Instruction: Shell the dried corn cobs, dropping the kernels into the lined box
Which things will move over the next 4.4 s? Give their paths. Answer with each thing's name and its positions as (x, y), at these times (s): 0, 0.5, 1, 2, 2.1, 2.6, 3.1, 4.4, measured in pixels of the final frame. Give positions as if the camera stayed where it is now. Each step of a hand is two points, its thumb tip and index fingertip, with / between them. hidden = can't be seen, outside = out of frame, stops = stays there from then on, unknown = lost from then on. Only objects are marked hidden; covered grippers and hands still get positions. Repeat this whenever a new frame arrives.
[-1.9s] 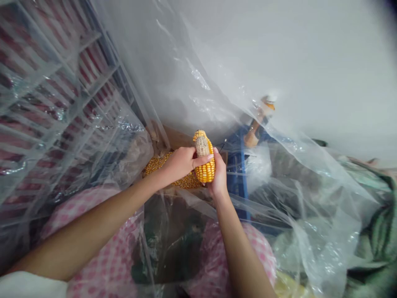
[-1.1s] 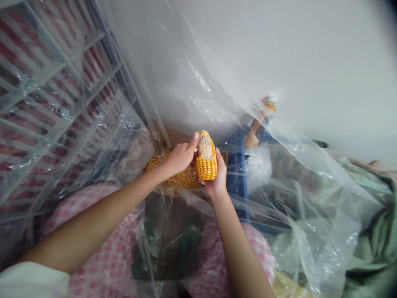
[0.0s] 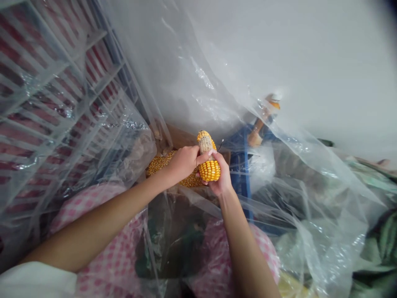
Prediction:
left hand: (211, 152)/(200, 159) (210, 152)/(199, 163) (207, 150)/(199, 163) (200, 136)/(197, 159) (193, 127)/(195, 155) (204, 129)/(209, 135) (207, 135)/(211, 137) (203, 133)/(206, 137)
right hand: (212, 151)/(202, 155) (213, 150)/(199, 155) (204, 157)/(201, 153) (208, 154)/(202, 152) (216, 152)/(201, 154) (218, 151)/(198, 158) (220, 153)/(202, 160) (214, 149)/(195, 158)

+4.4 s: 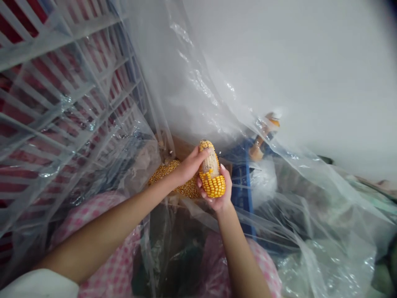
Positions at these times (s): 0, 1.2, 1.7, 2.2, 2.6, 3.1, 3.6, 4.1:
dried yellow corn cob: (211, 170) (220, 166) (211, 161) (206, 163) (204, 164) (210, 168) (210, 172) (207, 174)
left hand: (209, 148)/(211, 151) (221, 160)/(220, 148) (209, 143)/(214, 148) (200, 148)/(212, 154) (194, 148)/(204, 156) (202, 155)/(209, 160) (203, 156)/(212, 160) (202, 157)/(211, 166)
right hand: (219, 163)/(200, 171) (228, 162)/(210, 166) (219, 165)/(209, 164) (207, 166)/(206, 169) (219, 162)/(210, 173) (208, 161)/(205, 163) (211, 163)/(207, 166) (211, 164)/(206, 171)

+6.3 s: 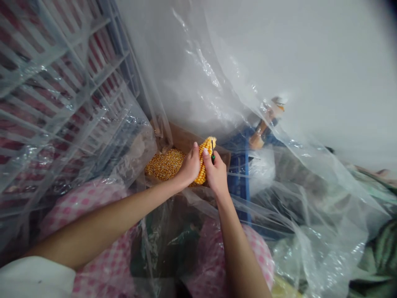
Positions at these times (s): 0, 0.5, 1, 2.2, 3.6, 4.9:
dried yellow corn cob: (205, 159) (204, 159) (209, 162) (210, 162) (203, 159) (195, 144)
small green-handled screwdriver: (213, 156) (213, 156) (224, 145) (217, 163) (219, 151) (221, 154)
left hand: (197, 142)/(205, 147) (197, 143)/(207, 150) (204, 145)/(213, 149) (205, 144)/(214, 149) (199, 137)/(207, 144) (189, 125)/(197, 133)
right hand: (204, 152)/(206, 163) (205, 153)/(206, 163) (218, 146)/(208, 152) (227, 145)/(209, 149) (227, 145)/(208, 153) (217, 150)/(210, 156)

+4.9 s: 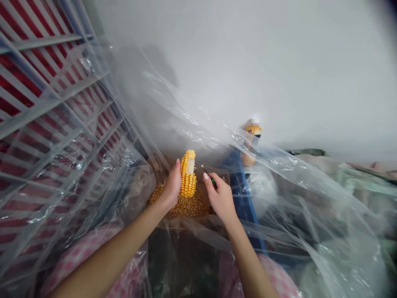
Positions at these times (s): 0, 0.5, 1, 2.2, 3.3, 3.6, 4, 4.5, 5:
dried yellow corn cob: (188, 174) (182, 169) hidden (190, 176) (197, 159) (199, 152) (263, 158) (211, 173) (203, 161)
small green-handled screwdriver: (212, 180) (208, 195) (205, 196) (202, 202) (215, 183) (219, 177) (237, 182) (220, 188) (205, 194)
right hand: (206, 177)/(204, 183) (200, 190)/(199, 195) (197, 192)/(200, 201) (195, 198)/(197, 208) (193, 187)/(199, 188) (223, 179)/(216, 186) (239, 179)/(230, 191) (237, 180)/(229, 193) (203, 182)/(203, 197)

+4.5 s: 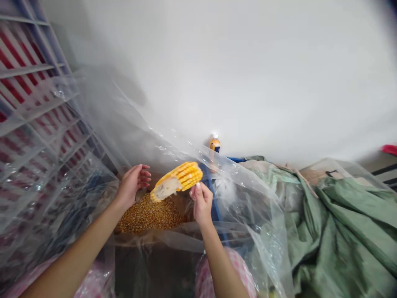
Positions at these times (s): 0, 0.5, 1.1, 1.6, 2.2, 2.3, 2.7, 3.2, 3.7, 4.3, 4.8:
dried yellow corn cob: (177, 181) (171, 172) (188, 188) (168, 178) (160, 186) (160, 188) (161, 203) (157, 195) (155, 194) (157, 198) (165, 186)
small green-handled screwdriver: (185, 193) (173, 200) (177, 194) (181, 189) hidden hidden hidden (181, 192) (179, 195) (178, 201) (182, 189)
left hand: (146, 167)/(149, 169) (146, 168)/(149, 170) (142, 167)/(146, 167) (147, 168)/(151, 171) (154, 171)/(167, 174) (152, 169)/(166, 176) (159, 179)/(173, 192) (152, 175)/(168, 184) (149, 173)/(167, 183) (157, 176)/(162, 192) (165, 177)/(171, 187)
right hand: (196, 184)/(192, 196) (171, 190)/(171, 203) (196, 189)/(194, 197) (178, 187)/(174, 196) (174, 191)/(171, 202) (173, 191)/(174, 205) (176, 187)/(178, 202) (174, 188)/(172, 197) (172, 190)/(169, 197) (170, 198)/(173, 210) (180, 187)/(179, 200)

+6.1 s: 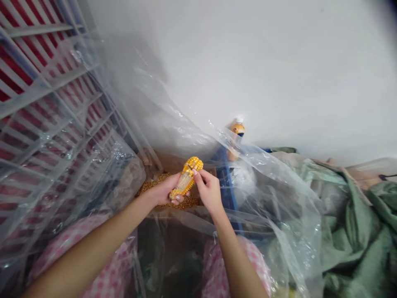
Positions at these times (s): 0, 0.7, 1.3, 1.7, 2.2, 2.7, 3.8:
small green-handled screwdriver: (195, 171) (210, 178) (207, 175) (212, 177) (211, 179) (208, 176) (207, 177)
right hand: (196, 173)/(198, 186) (205, 172)/(204, 183) (205, 173)/(205, 185) (208, 173)/(208, 185) (207, 175)/(208, 187) (205, 172)/(204, 184) (203, 175)/(202, 183)

